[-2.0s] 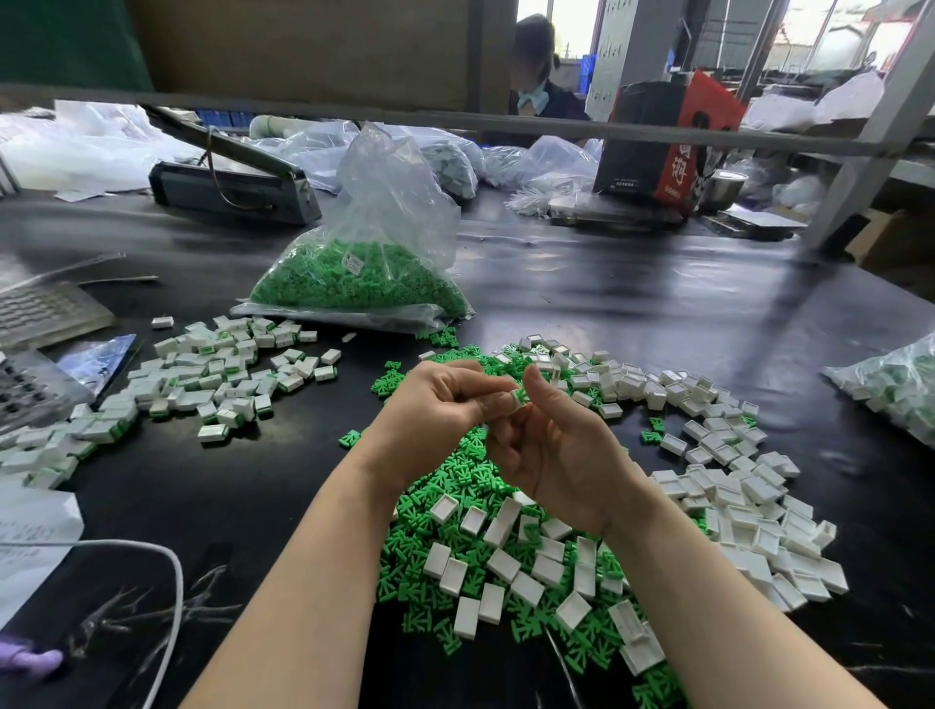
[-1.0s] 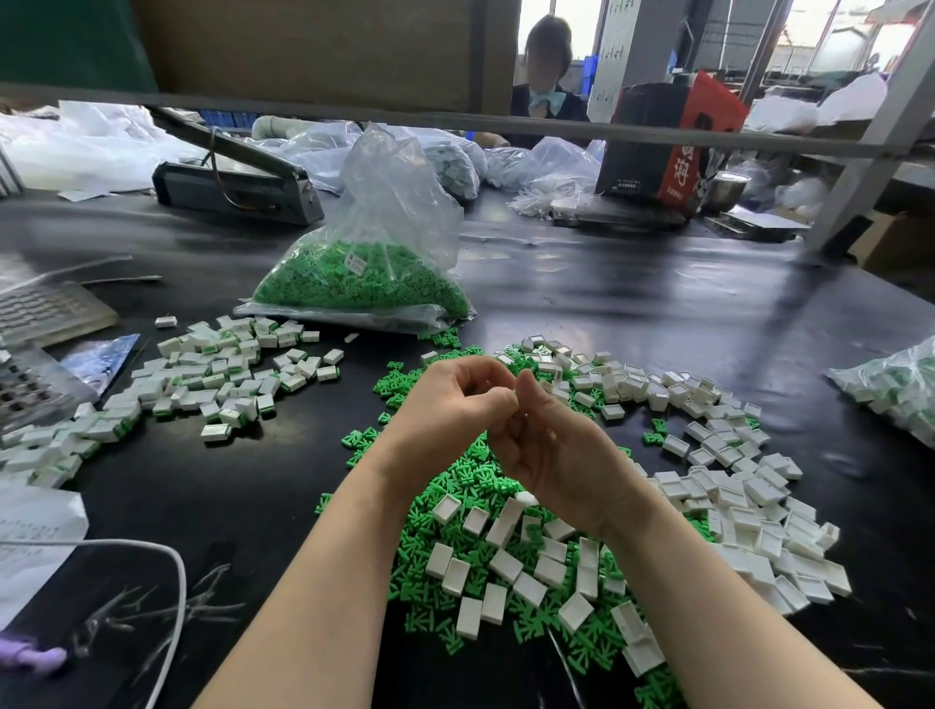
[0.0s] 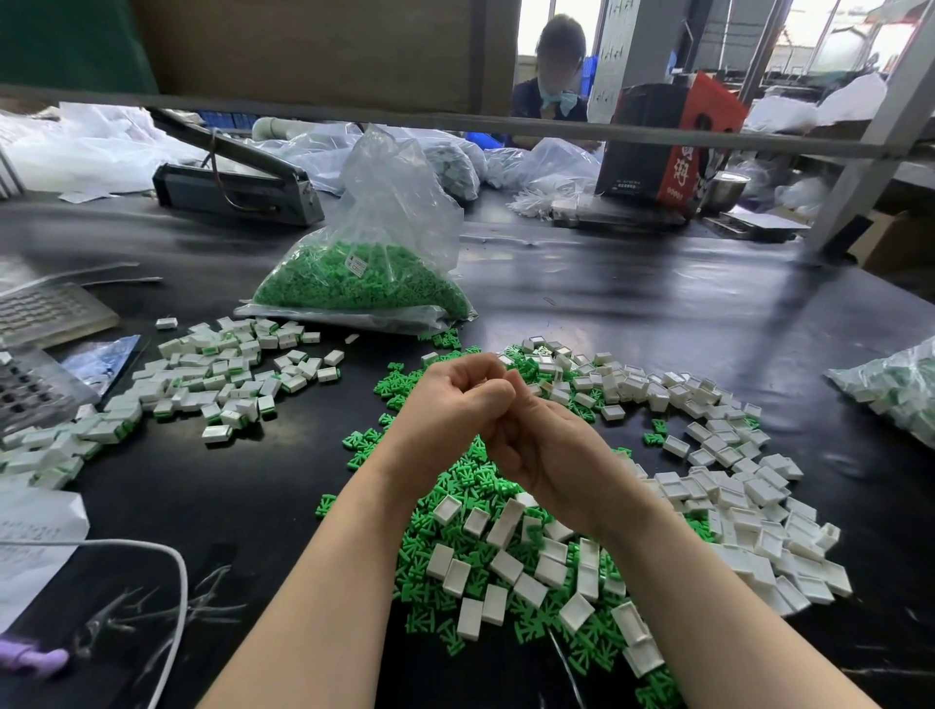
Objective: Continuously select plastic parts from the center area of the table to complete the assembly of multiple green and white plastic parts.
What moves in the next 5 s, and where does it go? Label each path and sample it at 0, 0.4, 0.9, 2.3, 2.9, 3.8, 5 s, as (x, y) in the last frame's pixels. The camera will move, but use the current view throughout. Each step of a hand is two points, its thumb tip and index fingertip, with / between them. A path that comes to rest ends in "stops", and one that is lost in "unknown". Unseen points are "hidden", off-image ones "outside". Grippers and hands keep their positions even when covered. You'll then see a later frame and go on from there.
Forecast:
white plastic housing: hidden (534, 444) (535, 442) (476, 365) (459, 369) (484, 373) (505, 382)
green plastic insert: hidden hidden hidden hidden hidden (515, 410) (518, 372)
left hand: (504, 400)/(505, 410) (419, 368)/(428, 374) (261, 396)/(278, 379) (483, 373)/(476, 358) (471, 371)/(462, 357) (491, 375)/(477, 368) (510, 388)/(502, 379)
right hand: (506, 372)/(475, 415) (533, 375)/(517, 417) (534, 426)/(525, 425) (482, 458)/(475, 441) (476, 470)/(471, 469) (513, 414)/(516, 411) (524, 379)/(528, 370)

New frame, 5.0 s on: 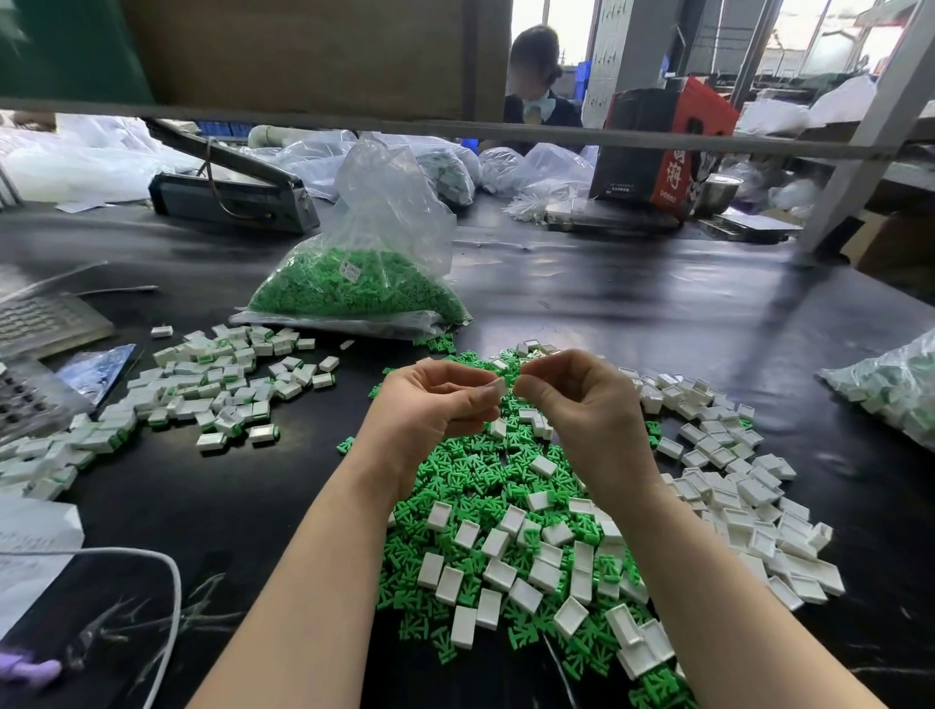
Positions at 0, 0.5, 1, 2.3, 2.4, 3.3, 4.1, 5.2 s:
white plastic housing: (498, 386) (502, 391) (502, 421) (512, 391) (511, 389) hidden hidden (250, 417)
green plastic insert: (511, 376) (513, 386) (508, 416) (516, 388) (516, 387) hidden hidden hidden
left hand: (502, 392)/(495, 383) (499, 395)/(496, 388) (498, 420)/(501, 424) (511, 395)/(514, 384) (511, 392)/(516, 382) (506, 401)/(504, 407) (464, 372)/(474, 381) (474, 388)/(482, 373)
right hand: (517, 383)/(520, 374) (514, 393)/(511, 406) (509, 417)/(525, 448) (523, 368)/(478, 412) (522, 366)/(480, 397) (498, 384)/(464, 385) (518, 369)/(484, 427) (524, 432)/(527, 432)

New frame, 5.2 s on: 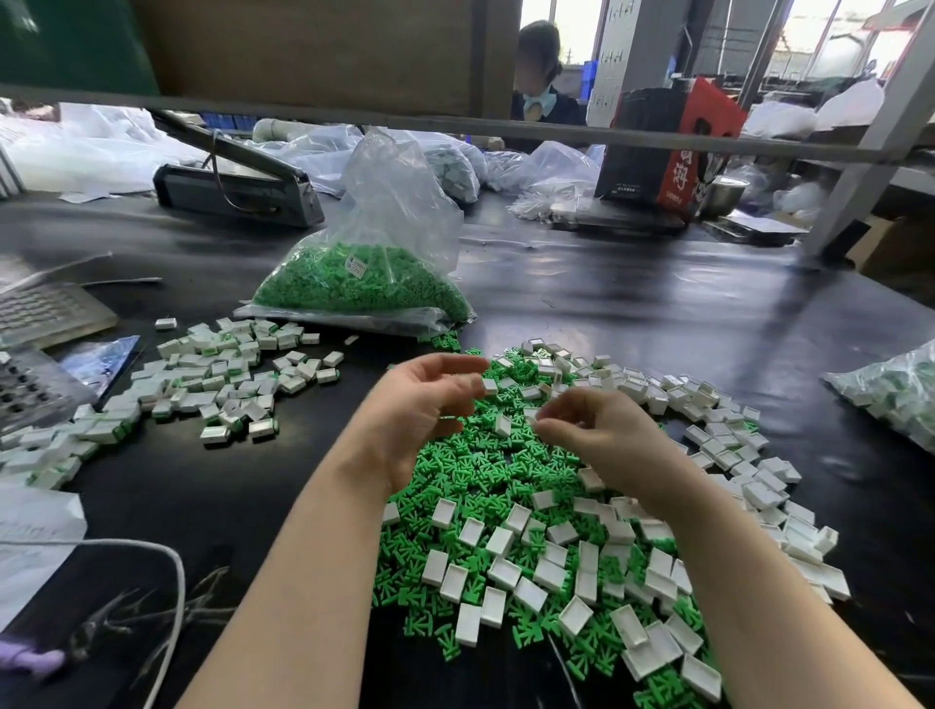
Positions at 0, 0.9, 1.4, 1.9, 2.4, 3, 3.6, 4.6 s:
white plastic housing: (533, 417) (478, 362) (481, 364) (486, 369) (508, 376) (514, 381) (514, 409) (512, 421)
green plastic insert: hidden hidden hidden (505, 425) (528, 370) (523, 377) (520, 405) (517, 415)
left hand: (480, 385)/(489, 371) (488, 372)/(481, 363) (492, 373)/(485, 365) (500, 384)/(494, 367) (515, 382)/(506, 370) (522, 389)/(508, 382) (512, 409)/(506, 406) (509, 424)/(503, 421)
right hand: (530, 431)/(532, 430) (484, 474)/(474, 460) (477, 480)/(484, 463) (502, 430)/(506, 422) (539, 369)/(543, 369) (530, 380)/(531, 382) (521, 408)/(529, 441) (513, 427)/(528, 453)

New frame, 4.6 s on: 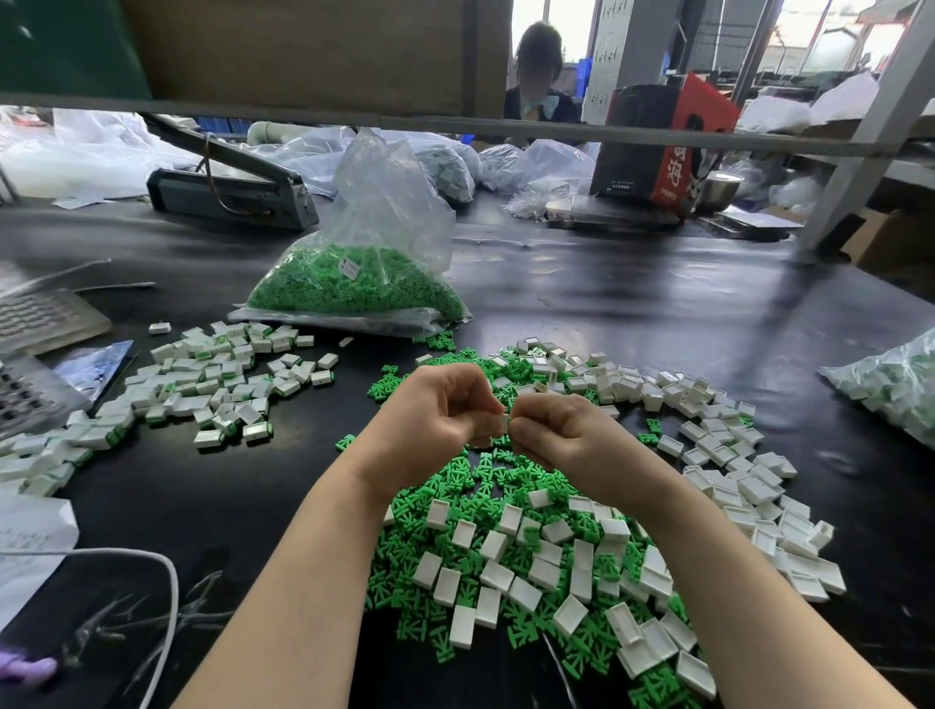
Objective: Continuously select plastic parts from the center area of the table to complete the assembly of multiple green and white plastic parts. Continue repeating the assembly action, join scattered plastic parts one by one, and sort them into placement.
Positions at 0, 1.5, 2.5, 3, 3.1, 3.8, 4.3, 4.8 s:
white plastic housing: (505, 420) (500, 420) (499, 415) (500, 399) (502, 391) (512, 389) hidden hidden
green plastic insert: (510, 414) hidden hidden hidden (508, 392) (515, 383) hidden hidden
left hand: (502, 423)/(496, 420) (498, 425)/(502, 440) (497, 420)/(498, 435) (494, 403)/(505, 399) (497, 399)/(506, 394) (508, 390)/(517, 386) (504, 396)/(507, 405) (505, 397)/(504, 404)
right hand: (506, 426)/(521, 452) (496, 431)/(511, 461) (494, 423)/(516, 455) (501, 395)/(510, 445) (525, 374)/(502, 443) (521, 361)/(487, 396) (504, 369)/(462, 390) (502, 377)/(464, 390)

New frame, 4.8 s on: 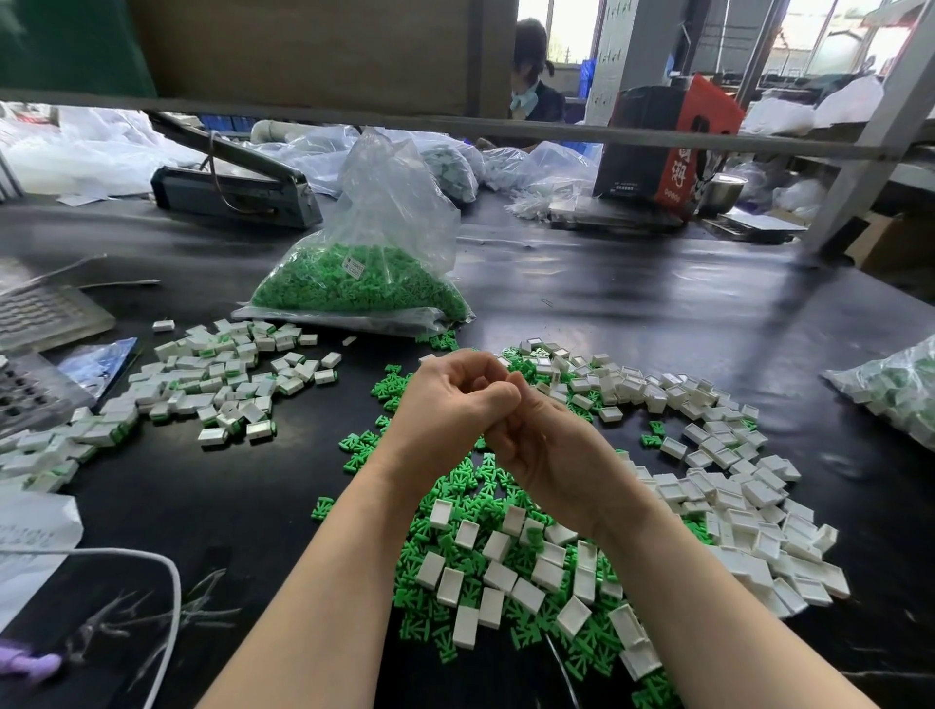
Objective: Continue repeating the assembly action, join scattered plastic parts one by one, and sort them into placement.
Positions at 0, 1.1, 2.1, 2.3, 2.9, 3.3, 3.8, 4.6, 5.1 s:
white plastic housing: hidden hidden (545, 423) (545, 423) (521, 387) (497, 371) (478, 370) (481, 367) (497, 368)
left hand: (510, 398)/(509, 404) (500, 397)/(505, 406) (284, 382)/(315, 358) (363, 361)/(383, 352) (537, 406)/(531, 383) (513, 378)/(506, 366) (489, 373)/(479, 367) (490, 371)/(481, 361) (503, 376)/(496, 367)
right hand: (507, 378)/(468, 391) (506, 367)/(468, 416) (565, 417)/(572, 412) (540, 422)/(541, 395) (518, 405)/(540, 377) (491, 463)/(481, 443) (483, 467)/(485, 458) (473, 475)/(477, 461) (526, 373)/(528, 365)

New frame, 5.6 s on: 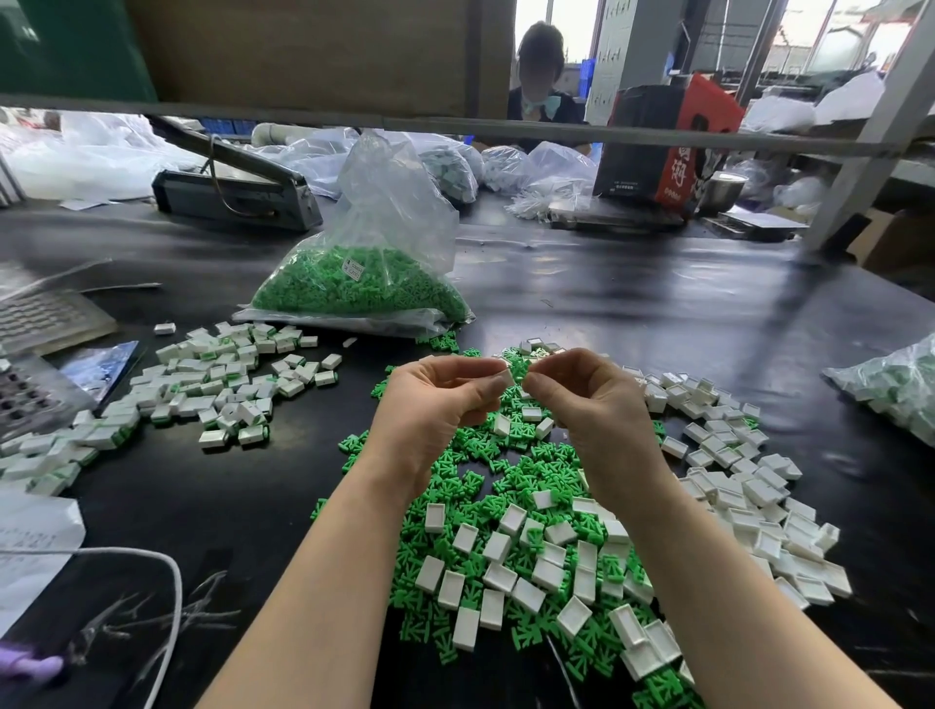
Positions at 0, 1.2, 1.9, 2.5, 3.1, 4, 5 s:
white plastic housing: (505, 374) (513, 391) (507, 419) (506, 421) (505, 422) (502, 423) (525, 397)
green plastic insert: (519, 373) (521, 381) (512, 413) (511, 415) hidden hidden (527, 391)
left hand: (512, 381)/(507, 371) (514, 394)/(512, 387) (506, 417)/(504, 434) (504, 420)/(503, 433) (504, 424)/(505, 435) (503, 430)/(497, 452) (517, 397)/(528, 404)
right hand: (521, 381)/(528, 372) (521, 387)/(525, 392) (511, 418)/(523, 452) (503, 428)/(523, 459) (500, 433)/(520, 463) (494, 439)/(505, 466) (526, 373)/(485, 413)

